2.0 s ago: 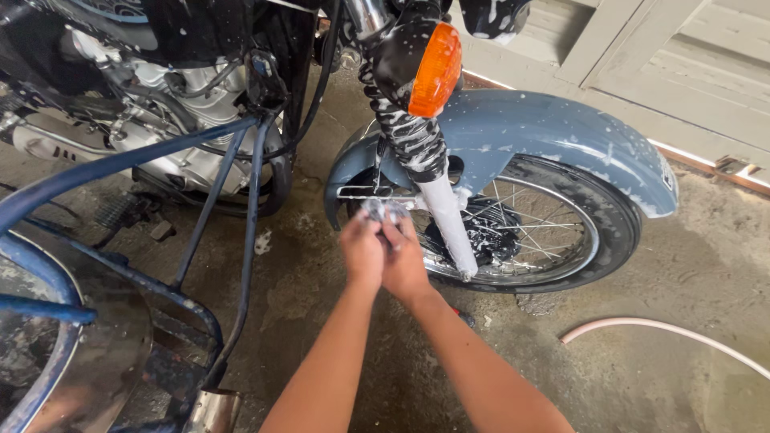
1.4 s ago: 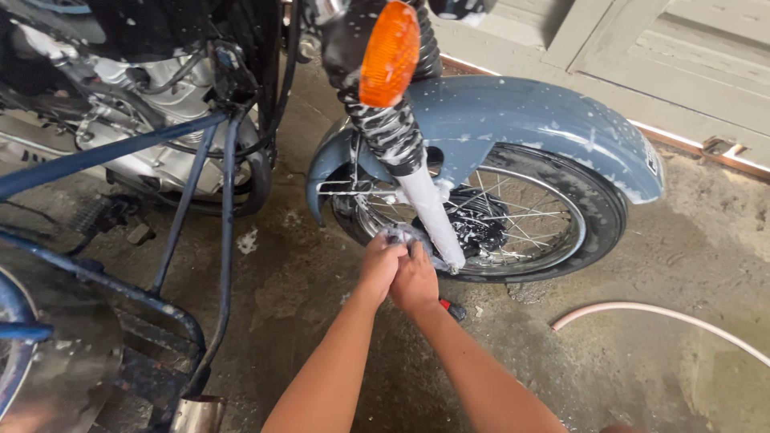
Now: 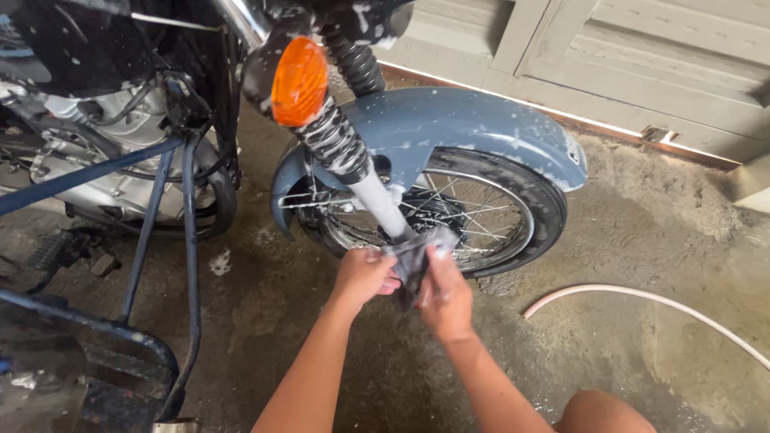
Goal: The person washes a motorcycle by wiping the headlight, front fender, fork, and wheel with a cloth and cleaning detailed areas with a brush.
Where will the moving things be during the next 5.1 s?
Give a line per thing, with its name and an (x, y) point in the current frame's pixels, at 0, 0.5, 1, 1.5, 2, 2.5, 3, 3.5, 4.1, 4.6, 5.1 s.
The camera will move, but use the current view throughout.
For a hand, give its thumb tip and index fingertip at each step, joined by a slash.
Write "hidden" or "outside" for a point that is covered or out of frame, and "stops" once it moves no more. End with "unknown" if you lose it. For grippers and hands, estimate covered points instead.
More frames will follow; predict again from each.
gray soapy cloth: (415, 255) (445, 218) (463, 206) (476, 208) (474, 192) (477, 207) (507, 209) (510, 206) (473, 214) (452, 215) (508, 218)
left hand: (391, 256)/(392, 265) (424, 254)/(418, 241) (452, 243)/(450, 220) (452, 220)/(457, 215) (448, 184)/(433, 177) (470, 189)/(469, 186) (516, 203)/(518, 210) (517, 203)/(521, 204) (463, 199)/(469, 197) (433, 201)/(441, 198) (492, 202)/(503, 206)
right hand: (431, 273)/(429, 245) (425, 253)/(427, 221) (467, 230)/(469, 201) (492, 222)/(499, 202) (511, 219)/(510, 206) (536, 213)/(544, 206) (554, 205)/(576, 180) (555, 206)/(577, 181) (551, 206)/(574, 183) (553, 207)/(580, 181) (551, 207)/(580, 179)

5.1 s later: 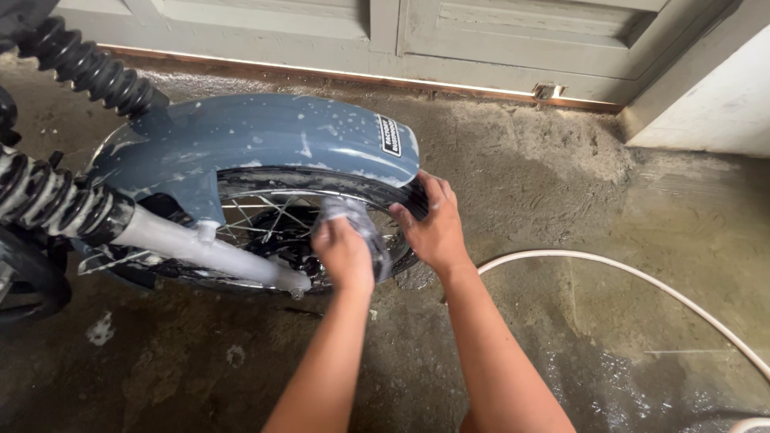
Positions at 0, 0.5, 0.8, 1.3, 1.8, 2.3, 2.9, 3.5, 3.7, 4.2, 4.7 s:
gray soapy cloth: (359, 229) (377, 227) (404, 246) (407, 251) (402, 247) (384, 240) (267, 205) (263, 210) (250, 220) (244, 264) (195, 320)
left hand: (336, 215)/(350, 216) (383, 216)/(394, 241) (396, 235)/(404, 249) (402, 235)/(393, 230) (396, 237)/(390, 229) (374, 235)/(370, 239) (254, 206)/(265, 223) (240, 221)/(251, 224) (221, 251)/(247, 246) (210, 278)/(207, 259) (191, 323)/(194, 294)
right hand: (394, 209)/(419, 173) (395, 211)/(418, 178) (394, 210)/(415, 178) (397, 210)/(421, 178) (411, 264)/(416, 275) (398, 258)/(398, 262) (282, 202)/(284, 204) (288, 208)/(280, 224) (254, 211)/(246, 214) (253, 253)/(243, 252) (208, 331)/(196, 314)

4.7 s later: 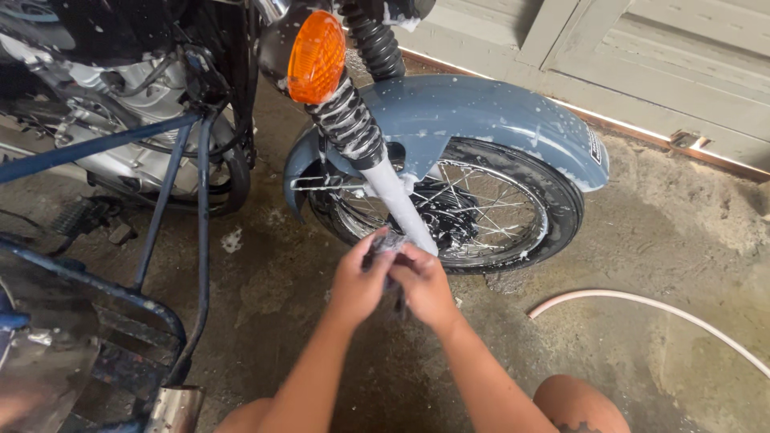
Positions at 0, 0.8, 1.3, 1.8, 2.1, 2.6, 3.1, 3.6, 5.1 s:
gray soapy cloth: (387, 250) (357, 274) (357, 289) (361, 292) (372, 286) (391, 249) (395, 239) (396, 240) (404, 238)
black and red detailing brush: (426, 288) (426, 288) (410, 293) (414, 322) (435, 304) (498, 250) (452, 224) (449, 219) (470, 216)
left hand: (390, 251)/(388, 229) (354, 274)/(354, 271) (352, 289)/(348, 286) (356, 290)/(355, 289) (364, 282)/(363, 280) (387, 241)/(388, 239) (400, 233)/(394, 221) (399, 233)/(394, 218) (404, 228)/(400, 217)
right hand: (394, 262)/(386, 246) (410, 309)/(416, 293) (417, 321)/(422, 311) (427, 327)/(428, 314) (424, 336)/(427, 334) (493, 244)/(490, 244) (445, 220)/(438, 211) (437, 215)/(428, 209) (457, 214)/(449, 210)

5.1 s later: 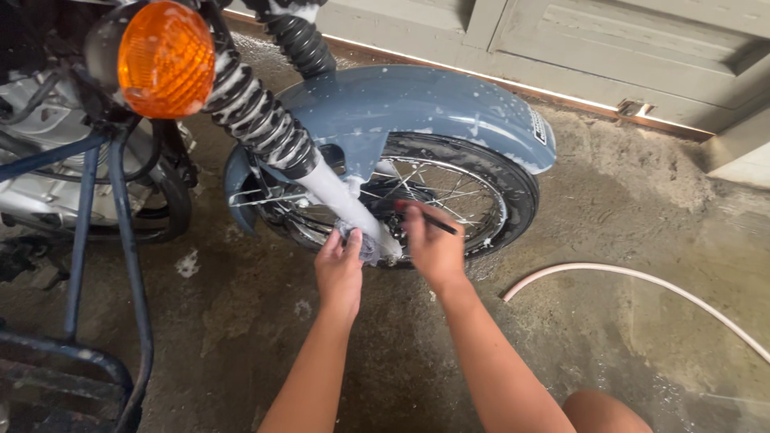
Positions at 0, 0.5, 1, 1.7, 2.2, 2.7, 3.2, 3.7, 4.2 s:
gray soapy cloth: (359, 243) (360, 244) (361, 244) (368, 252) (387, 275) (375, 278) (395, 257) (405, 258) (408, 250)
black and red detailing brush: (420, 215) (459, 231) (461, 249) (454, 252) (453, 251) (451, 246) (460, 257) (475, 252) (451, 246)
left hand: (357, 233)/(353, 221) (358, 233)/(358, 224) (356, 231)/(357, 221) (358, 241)/(359, 234) (369, 262)/(377, 261) (359, 271)/(365, 265) (364, 253)/(378, 237) (417, 254)/(414, 250) (406, 243)/(417, 239)
right hand: (409, 213)/(400, 209) (448, 225)/(444, 218) (457, 241)/(449, 241) (449, 242)/(441, 245) (446, 247)/(441, 247) (446, 239)/(437, 237) (457, 248)/(447, 247) (472, 244)/(460, 240) (447, 241)/(445, 234)

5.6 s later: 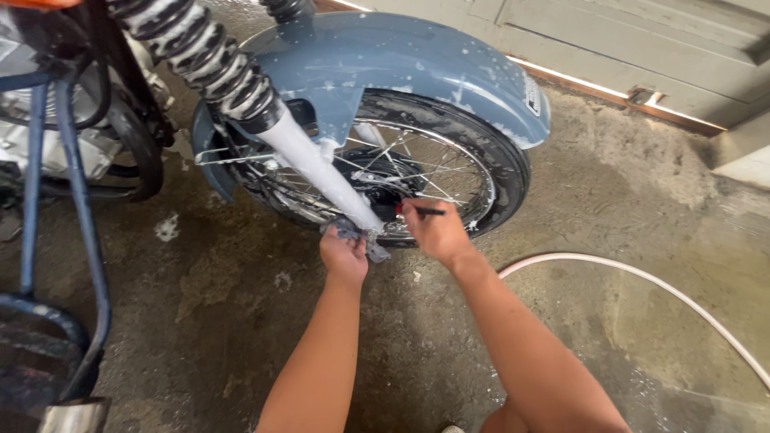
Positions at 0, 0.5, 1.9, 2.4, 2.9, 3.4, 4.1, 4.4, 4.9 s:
gray soapy cloth: (357, 238) (343, 226) (341, 232) (326, 229) (318, 220) (323, 220) (309, 213) (333, 226) (329, 228)
black and red detailing brush: (414, 209) (411, 194) (409, 238) (386, 264) (303, 232) (322, 235) (328, 251) (337, 254) (331, 248)
left hand: (330, 229)/(341, 220) (322, 214)/(329, 210) (325, 217)/(335, 213) (310, 221)/(319, 219) (307, 215)/(323, 214) (303, 209)/(321, 208) (284, 199)/(298, 194) (310, 214)/(325, 212) (311, 214)/(324, 215)
right hand: (408, 210)/(405, 207) (399, 190)/(389, 190) (404, 229)/(401, 222) (376, 251)/(376, 245) (298, 215)/(304, 196) (316, 225)/(316, 217) (320, 241)/(327, 227) (330, 241)/(338, 230) (325, 241)/(330, 226)

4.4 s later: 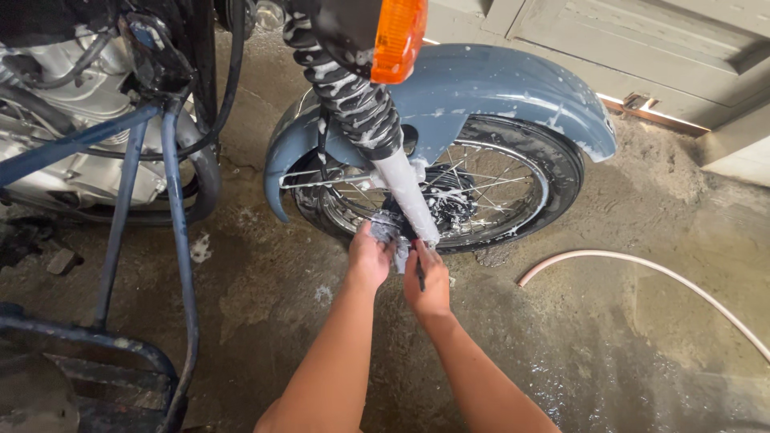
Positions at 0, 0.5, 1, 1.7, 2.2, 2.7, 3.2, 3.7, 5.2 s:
gray soapy cloth: (389, 235) (385, 236) (394, 237) (418, 251) (430, 251) (441, 252) (440, 246) (440, 247) (488, 237)
black and red detailing brush: (417, 261) (411, 256) (431, 270) (465, 262) (523, 246) (533, 235) (517, 246) (529, 239) (598, 188)
left hand: (365, 223)/(380, 221) (367, 224)/(378, 224) (380, 224)/(390, 222) (405, 230)/(413, 227) (418, 234)/(425, 228) (420, 234)/(430, 228) (421, 233)/(432, 226) (423, 233)/(433, 227) (460, 214)/(472, 226)
right hand: (412, 249)/(415, 238) (405, 249)/(406, 235) (427, 263)/(427, 248) (454, 254)/(451, 247) (520, 238)/(512, 233) (533, 227)/(519, 223) (518, 233)/(504, 233) (530, 227)/(517, 221) (602, 173)/(589, 161)

